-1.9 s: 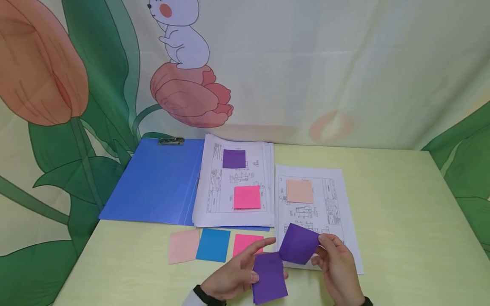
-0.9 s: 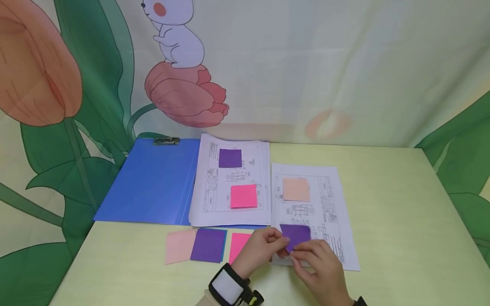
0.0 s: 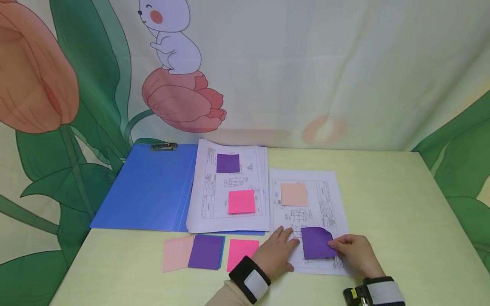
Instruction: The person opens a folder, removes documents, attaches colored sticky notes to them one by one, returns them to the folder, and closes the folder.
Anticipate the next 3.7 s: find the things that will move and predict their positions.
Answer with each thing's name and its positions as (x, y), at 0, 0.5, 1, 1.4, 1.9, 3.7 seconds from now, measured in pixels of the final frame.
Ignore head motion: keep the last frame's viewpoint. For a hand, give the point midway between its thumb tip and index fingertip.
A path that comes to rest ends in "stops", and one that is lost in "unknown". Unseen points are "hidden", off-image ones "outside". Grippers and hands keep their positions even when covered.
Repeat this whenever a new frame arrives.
purple sticky note: (318, 243) (317, 243) (317, 243) (317, 243) (317, 244) (238, 205)
right hand: (315, 234) (314, 235) (314, 235) (314, 236) (314, 236) (330, 233)

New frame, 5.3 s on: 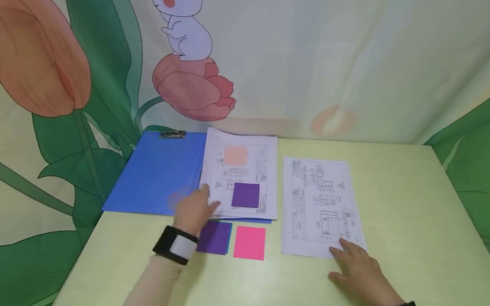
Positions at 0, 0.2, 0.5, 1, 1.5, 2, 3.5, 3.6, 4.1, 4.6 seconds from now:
hot pink sticky note pad: (250, 243) (254, 243) (253, 242) (265, 263) (280, 261) (276, 253) (269, 245) stops
hot pink sticky note: hidden hidden hidden hidden (291, 245) (303, 232) (312, 213) (314, 206) (319, 183) (313, 185)
right hand: (315, 249) (315, 248) (311, 244) (258, 248) (279, 238) (302, 224) (307, 199) (309, 189) (313, 170) (308, 173)

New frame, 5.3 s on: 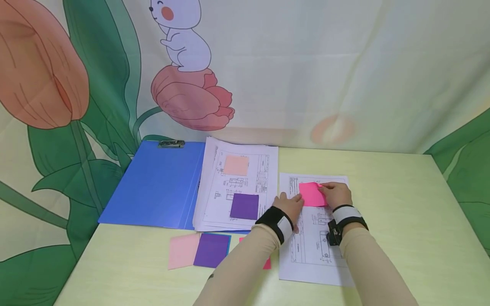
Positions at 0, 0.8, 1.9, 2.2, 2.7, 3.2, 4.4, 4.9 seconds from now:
peach sticky note pad: (182, 252) (182, 252) (182, 252) (182, 252) (182, 252) (182, 252) (182, 250) (180, 242)
left hand: (289, 209) (287, 209) (289, 208) (290, 199) (290, 204) (289, 208) (178, 235) (175, 230)
right hand: (307, 182) (306, 183) (299, 188) (290, 191) (295, 193) (296, 193) (305, 185) (300, 202)

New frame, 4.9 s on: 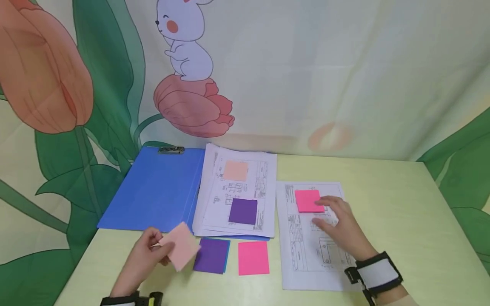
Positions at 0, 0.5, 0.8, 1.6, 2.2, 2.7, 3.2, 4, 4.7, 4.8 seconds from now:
peach sticky note pad: (180, 247) (267, 255) (273, 260) (274, 266) (186, 252) stops
peach sticky note: hidden hidden hidden (296, 250) (361, 239) (354, 241) (308, 242) (336, 246) stops
left hand: (176, 234) (251, 243) (259, 247) (263, 234) (191, 229) (181, 231) (287, 236) (294, 247) (300, 250) (300, 249)
right hand: (298, 207) (263, 263) (274, 260) (299, 235) (359, 228) (352, 231) unknown

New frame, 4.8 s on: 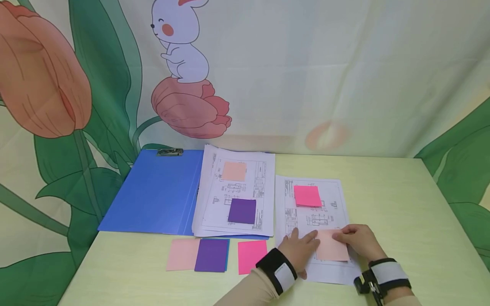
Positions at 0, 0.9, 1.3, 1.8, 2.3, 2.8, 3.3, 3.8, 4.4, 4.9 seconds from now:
hot pink sticky note: (307, 196) (307, 196) (307, 196) (307, 196) (276, 154) (242, 170) (272, 149) (285, 181) (287, 190) (278, 169)
peach sticky note: (332, 245) (328, 246) (330, 245) (330, 245) (295, 201) (258, 208) (279, 207) (299, 218) (300, 223) (296, 211)
technical drawing sheet: (315, 224) (315, 224) (315, 224) (316, 228) (279, 181) (241, 195) (269, 179) (286, 202) (288, 209) (280, 192)
stack of printed documents: (235, 193) (235, 193) (235, 193) (235, 193) (224, 193) (242, 194) (269, 178) (287, 195) (290, 200) (283, 188)
left hand: (300, 248) (299, 247) (298, 248) (299, 247) (200, 187) (217, 193) (231, 184) (254, 197) (259, 204) (254, 191)
right hand: (320, 227) (308, 239) (328, 233) (330, 228) (295, 195) (262, 198) (285, 171) (300, 187) (295, 192) (293, 198)

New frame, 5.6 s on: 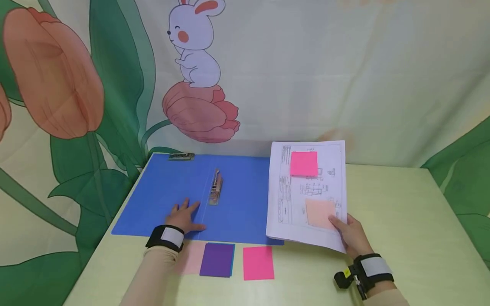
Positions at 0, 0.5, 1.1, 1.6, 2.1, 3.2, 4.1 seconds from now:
hot pink sticky note: (304, 164) (297, 173) (297, 177) stops
technical drawing sheet: (308, 193) (302, 201) (304, 204) stops
stack of printed documents: (308, 193) (302, 201) (304, 204) stops
blue clip folder: (205, 197) (248, 201) (258, 203) stops
left hand: (202, 208) (241, 213) (248, 209) (257, 180) (257, 179) (259, 185) (253, 192)

